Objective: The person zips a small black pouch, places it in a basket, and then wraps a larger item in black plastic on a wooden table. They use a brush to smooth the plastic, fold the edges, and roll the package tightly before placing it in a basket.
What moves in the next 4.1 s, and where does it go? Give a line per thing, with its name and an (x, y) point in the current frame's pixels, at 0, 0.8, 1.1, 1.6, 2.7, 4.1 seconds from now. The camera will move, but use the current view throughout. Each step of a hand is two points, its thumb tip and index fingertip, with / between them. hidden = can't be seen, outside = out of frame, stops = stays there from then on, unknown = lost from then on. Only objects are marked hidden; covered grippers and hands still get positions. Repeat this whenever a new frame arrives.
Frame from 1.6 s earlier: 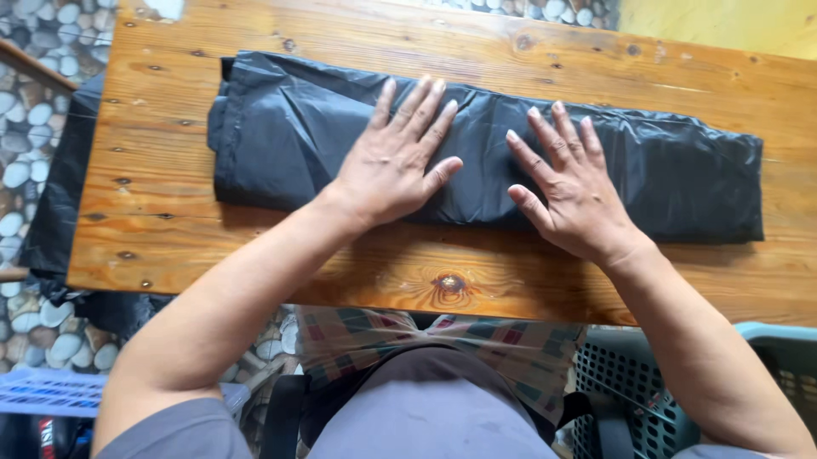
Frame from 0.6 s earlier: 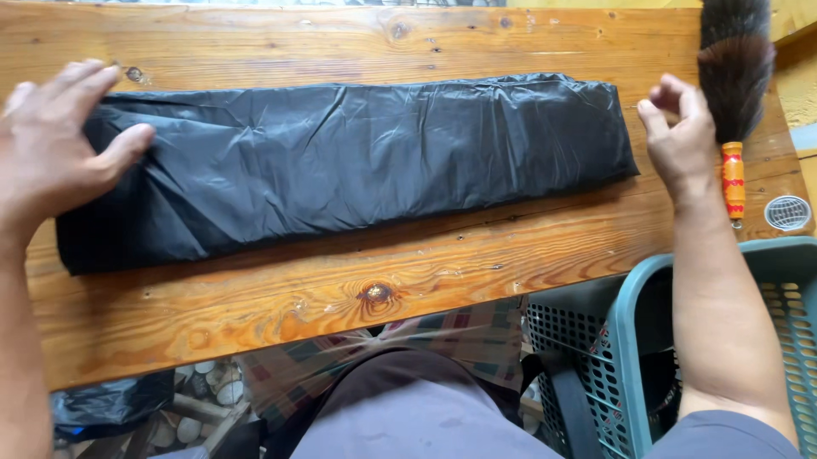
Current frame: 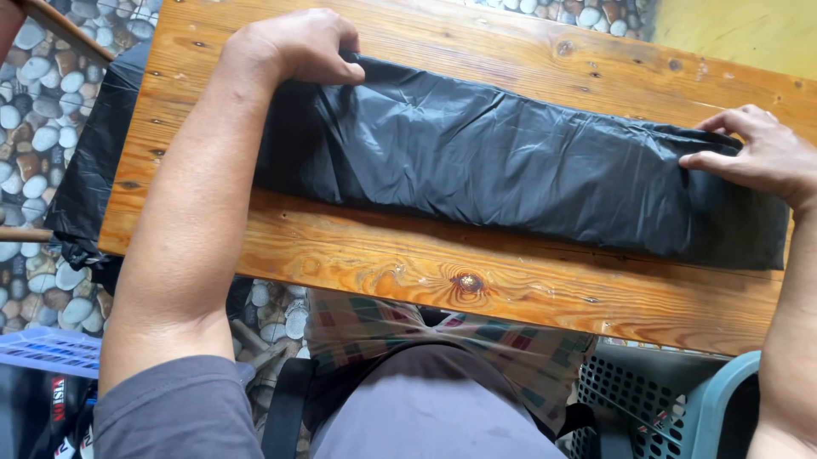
folded black plastic sheet: (511, 163) (551, 95) (512, 155) (510, 170) (498, 200) (586, 169)
left hand: (353, 75)/(350, 71) (312, 65)/(310, 65) (336, 172)/(331, 188) (375, 243)/(365, 251) (555, 376)/(542, 410) (457, 102)/(459, 46)

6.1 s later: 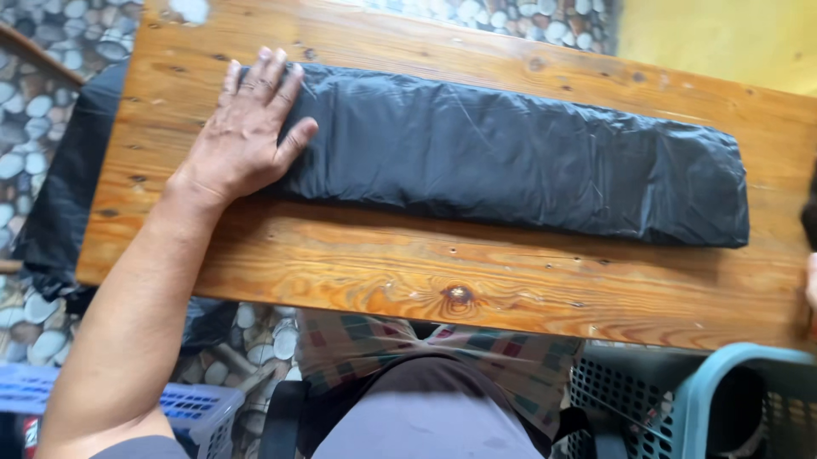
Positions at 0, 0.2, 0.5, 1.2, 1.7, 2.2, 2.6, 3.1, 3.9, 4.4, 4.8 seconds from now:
folded black plastic sheet: (492, 156) (479, 155) (484, 157) (482, 158) (497, 157) (532, 164) (541, 162) (540, 160) (539, 162) (546, 162) (545, 164)
left hand: (314, 127)/(300, 70) (254, 112)/(193, 68) (213, 163)/(169, 162) (300, 153)/(244, 122) (313, 170)/(271, 125) (323, 189)/(331, 116) (337, 197)/(370, 135) (349, 185)/(353, 110) (414, 139)/(394, 88) (386, 122)/(388, 68) (363, 127)/(330, 105)

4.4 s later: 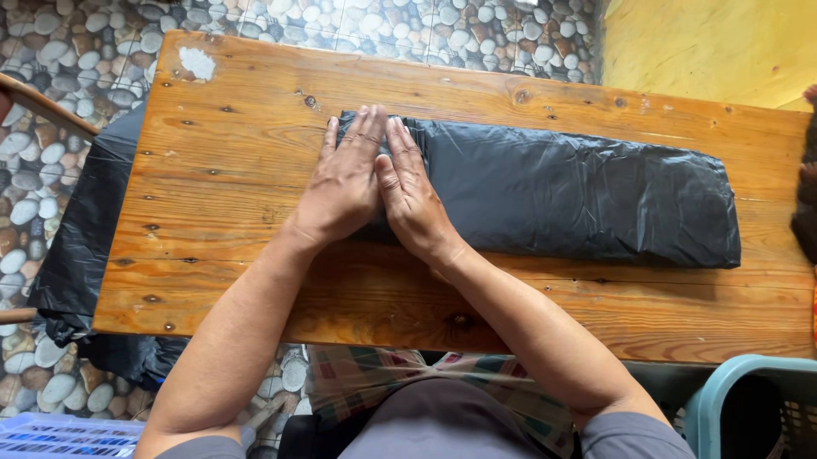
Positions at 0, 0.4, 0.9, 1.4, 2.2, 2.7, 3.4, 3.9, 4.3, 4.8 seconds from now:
folded black plastic sheet: (539, 191) (541, 193) (549, 194) (557, 195) (566, 193) (566, 192) (564, 189) (567, 190) (562, 186) (563, 183)
left hand: (384, 163)/(384, 114) (363, 169)/(331, 149) (365, 205)/(336, 184) (397, 191)/(366, 168) (423, 211)/(369, 149) (416, 221)/(408, 151) (417, 231)/(433, 178) (469, 164)/(464, 113) (472, 166)/(460, 125) (474, 170)/(460, 128)
right hand: (379, 165)/(386, 123) (380, 168)/(382, 128) (385, 167)/(387, 129) (402, 157)/(395, 122) (436, 136)/(419, 105) (459, 116)/(446, 105) (487, 167)/(496, 123) (483, 172)/(483, 138) stops

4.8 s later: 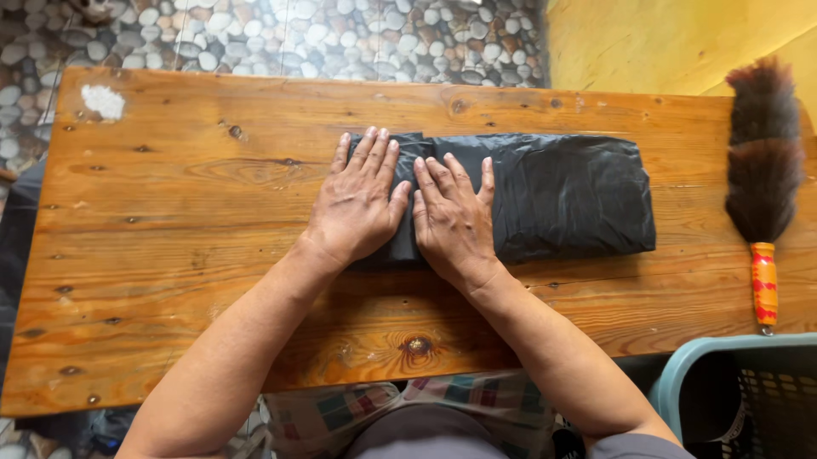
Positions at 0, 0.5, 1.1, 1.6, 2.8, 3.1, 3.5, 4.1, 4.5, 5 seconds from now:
folded black plastic sheet: (500, 195) (501, 197) (489, 196) (488, 195) (498, 191) (511, 190) (445, 192) (441, 188) (448, 191) (449, 186)
left hand: (411, 189)/(395, 146) (406, 189)/(426, 139) (457, 199)/(438, 166) (455, 195)/(460, 170) (454, 192)/(458, 166) (452, 191)/(457, 167) (448, 191)/(445, 161) (449, 229)/(428, 172) (412, 248)/(412, 170) (426, 256)/(432, 182)
right hand: (417, 194)/(416, 161) (421, 190)/(423, 160) (580, 142)/(554, 126) (702, 250)/(691, 239) (535, 220)/(556, 213) (540, 221)/(566, 206) (540, 253)/(517, 212) (465, 246)/(467, 184) (469, 243)/(460, 191) (475, 247)/(446, 199)

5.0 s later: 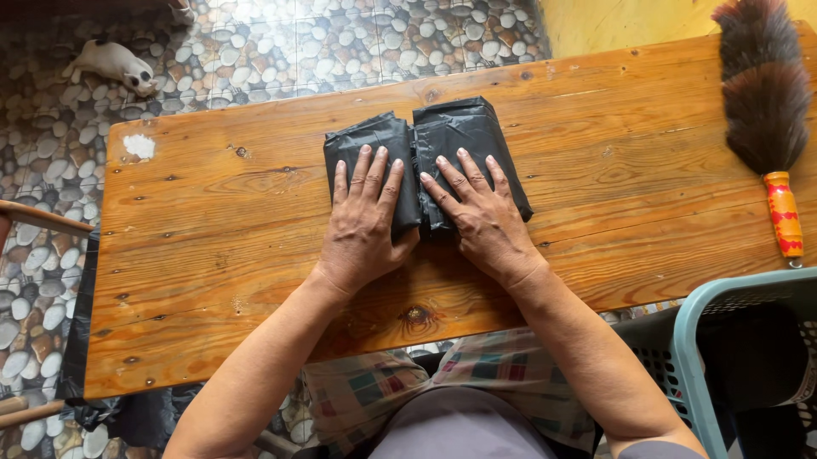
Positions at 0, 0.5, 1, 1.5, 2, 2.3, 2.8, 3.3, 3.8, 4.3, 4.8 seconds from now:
left hand: (412, 233)/(401, 163) (442, 227)/(407, 174) (444, 222)/(435, 169) (444, 226)/(431, 169) (443, 225)/(426, 166) (445, 226)/(423, 164) (447, 223)/(424, 164) (444, 221)/(437, 163) (446, 219)/(436, 167) (444, 221)/(431, 165) (443, 223)/(421, 166)
right hand: (460, 220)/(421, 178) (437, 213)/(430, 179) (436, 158)/(449, 122) (437, 171)/(445, 135) (428, 177)/(426, 142) (428, 178)/(422, 139) (504, 236)/(504, 170) (527, 217)/(498, 170) (522, 218)/(500, 172) (495, 197)/(525, 169) (460, 192)/(478, 173)

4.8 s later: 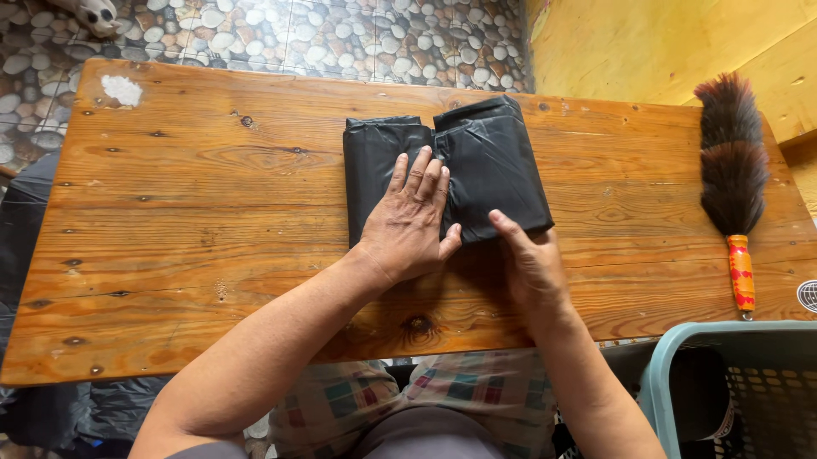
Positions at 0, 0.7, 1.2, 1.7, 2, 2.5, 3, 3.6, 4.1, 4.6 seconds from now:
folded black plastic sheet: (447, 176) (417, 168) (405, 176) (405, 174) (432, 175) (451, 168) (453, 185) (449, 191) (437, 203) (416, 222)
left hand: (459, 234)/(443, 173) (422, 165)/(418, 148) (413, 146)/(354, 122) (405, 148)/(359, 125) (425, 166)/(392, 107) (430, 160)/(401, 152) (443, 177)/(401, 163) (441, 184)/(400, 167) (432, 177)/(395, 179) (423, 182)/(381, 197)
right hand: (488, 205)/(503, 190) (429, 222)/(467, 186) (418, 243)/(437, 177) (418, 256)/(434, 178) (461, 165)/(456, 155) (458, 185)/(470, 160) (482, 189)/(524, 142) (483, 188)/(507, 168) (475, 188)/(489, 172) (452, 200)/(455, 188)

